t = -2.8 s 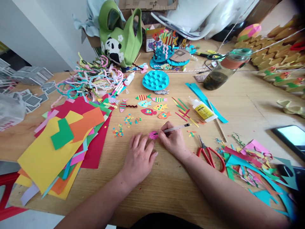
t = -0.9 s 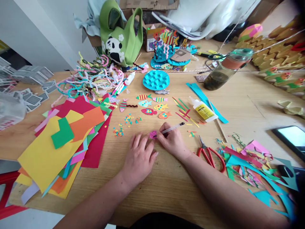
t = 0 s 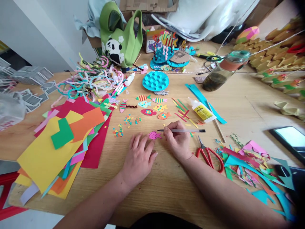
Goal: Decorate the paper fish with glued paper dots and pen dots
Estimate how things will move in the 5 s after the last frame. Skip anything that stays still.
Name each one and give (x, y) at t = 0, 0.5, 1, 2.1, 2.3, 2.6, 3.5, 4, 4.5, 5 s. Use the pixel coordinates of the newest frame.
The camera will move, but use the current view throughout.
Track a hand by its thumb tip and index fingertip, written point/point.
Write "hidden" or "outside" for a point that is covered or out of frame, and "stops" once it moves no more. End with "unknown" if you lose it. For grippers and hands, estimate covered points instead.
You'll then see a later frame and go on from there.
clear pen with black end: (181, 130) (171, 128) (169, 128) (169, 127) (169, 127) (169, 127) (169, 127) (170, 126) (167, 129) (169, 127)
left hand: (155, 152)/(155, 142) (154, 151)/(153, 142) (150, 148)/(153, 143) (153, 150)/(154, 141) stops
right hand: (165, 127)/(169, 133) (162, 130)/(164, 132) (161, 131)/(163, 134) stops

